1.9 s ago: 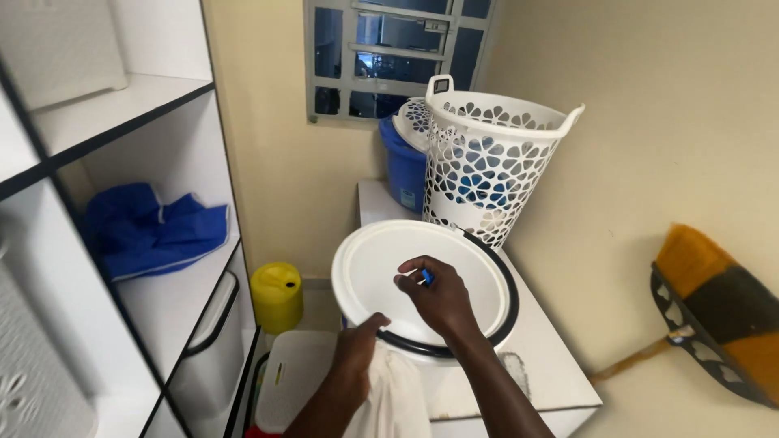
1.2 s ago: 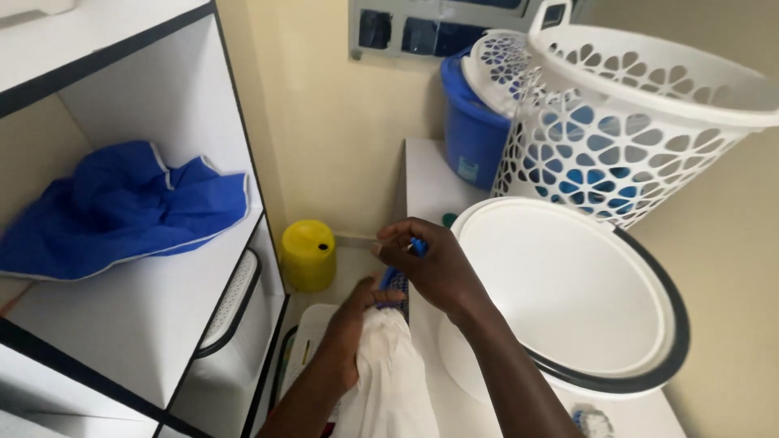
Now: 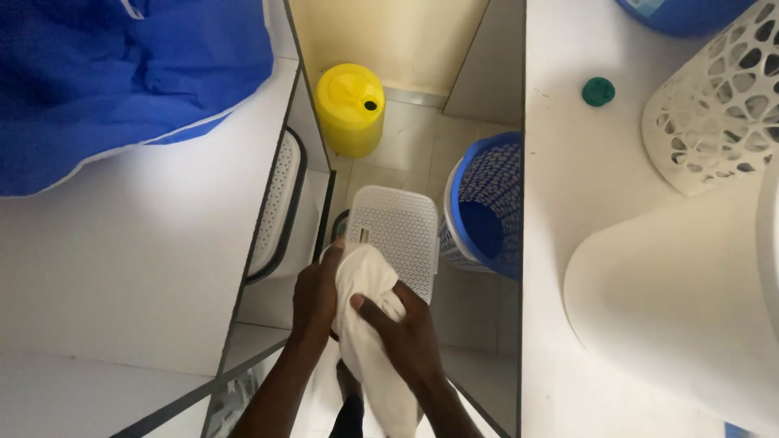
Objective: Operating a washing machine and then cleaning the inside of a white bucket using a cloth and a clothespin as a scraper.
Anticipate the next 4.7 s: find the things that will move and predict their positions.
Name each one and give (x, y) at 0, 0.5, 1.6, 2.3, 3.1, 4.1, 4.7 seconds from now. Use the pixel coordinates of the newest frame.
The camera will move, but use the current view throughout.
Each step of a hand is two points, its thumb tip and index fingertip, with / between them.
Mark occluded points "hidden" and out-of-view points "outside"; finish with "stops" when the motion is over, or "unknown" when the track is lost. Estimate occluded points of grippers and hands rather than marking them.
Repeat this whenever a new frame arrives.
white cloth: (371, 335) (372, 337) (405, 354) outside hidden hidden hidden
blue clothespins: hidden (438, 261) hidden outside hidden hidden hidden
left hand: (338, 243)/(353, 259) (355, 284)/(364, 275) (361, 332)/(387, 322) outside unknown
right hand: (353, 299)/(365, 283) (411, 246)/(414, 266) (459, 289)/(448, 285) outside unknown

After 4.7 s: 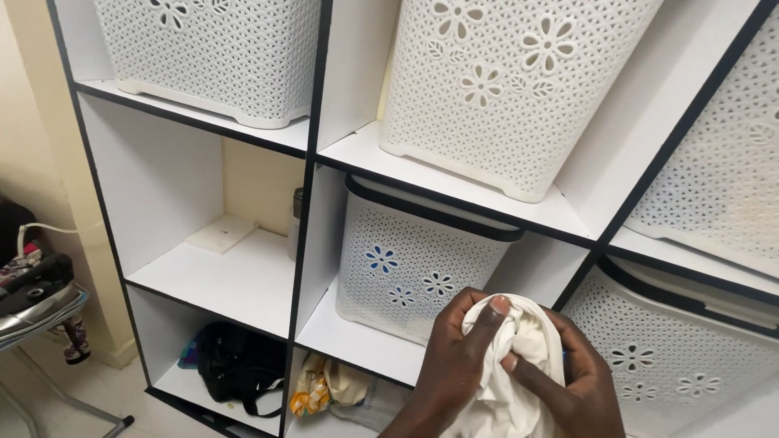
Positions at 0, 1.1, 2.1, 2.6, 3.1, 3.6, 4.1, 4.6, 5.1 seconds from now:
white cloth: (511, 371) (524, 396) (555, 434) outside outside outside outside hidden hidden
blue clothespins: hidden hidden (672, 422) outside outside hidden hidden hidden hidden
left hand: (506, 299)/(507, 320) (534, 347)/(524, 337) (590, 353)/(563, 372) outside outside outside unknown
right hand: (508, 363)/(520, 314) (530, 377)/(533, 322) (628, 397)/(619, 358) outside outside unknown

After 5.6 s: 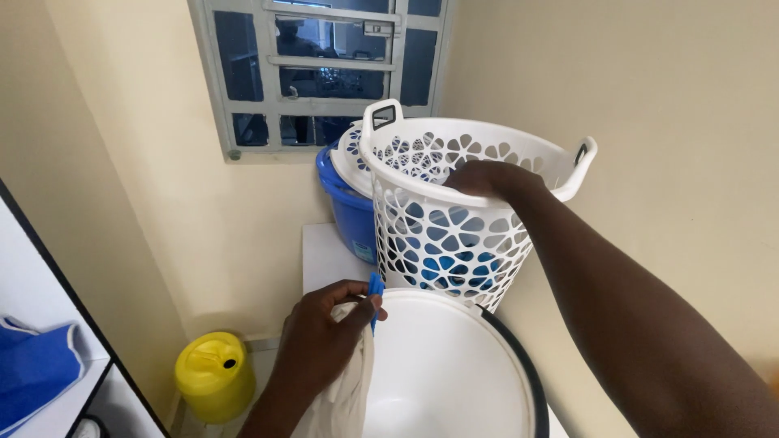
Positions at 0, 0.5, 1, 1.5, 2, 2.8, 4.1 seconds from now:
white bucket with black handle: (444, 371) (444, 371) (444, 371) (444, 371) (444, 371) (395, 425) outside
white cloth: (343, 383) (351, 368) (308, 352) (143, 405) (235, 430) outside outside
blue clothespins: (375, 296) (381, 298) (334, 286) (196, 259) hidden hidden hidden
clear plastic container of clothespins: (453, 209) (456, 206) (470, 85) (354, 268) (365, 348) (164, 389) (277, 423)
left hand: (374, 297)/(378, 299) (383, 295)/(382, 295) (330, 286)/(335, 284) (196, 277)/(206, 256) (279, 330)/(256, 311) (100, 392)/(92, 419) (218, 437)/(225, 432)
right hand: (446, 185)/(458, 196) (457, 212)/(456, 199) (493, 114)/(511, 80) (407, 330)/(409, 316) (399, 417)/(402, 401) outside outside

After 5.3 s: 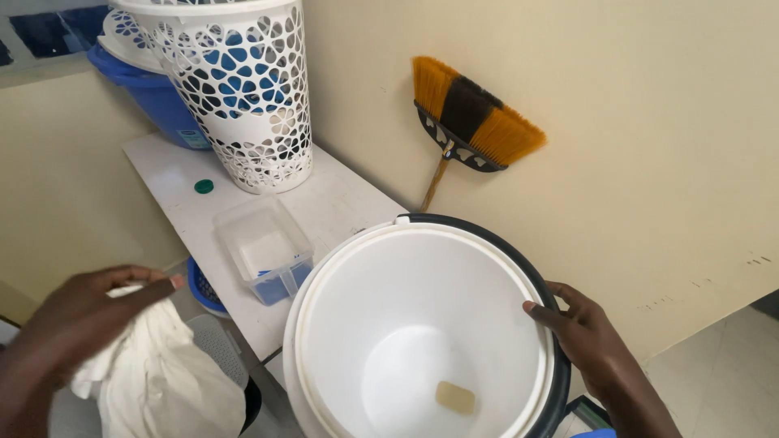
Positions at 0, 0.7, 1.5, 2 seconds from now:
white bucket with black handle: (426, 335) (471, 351) outside outside
white cloth: (158, 371) (219, 247) outside outside
left hand: (176, 289)/(164, 293) (132, 223)/(178, 165) outside outside
right hand: (526, 303)/(525, 289) (585, 363)/(594, 348) outside unknown

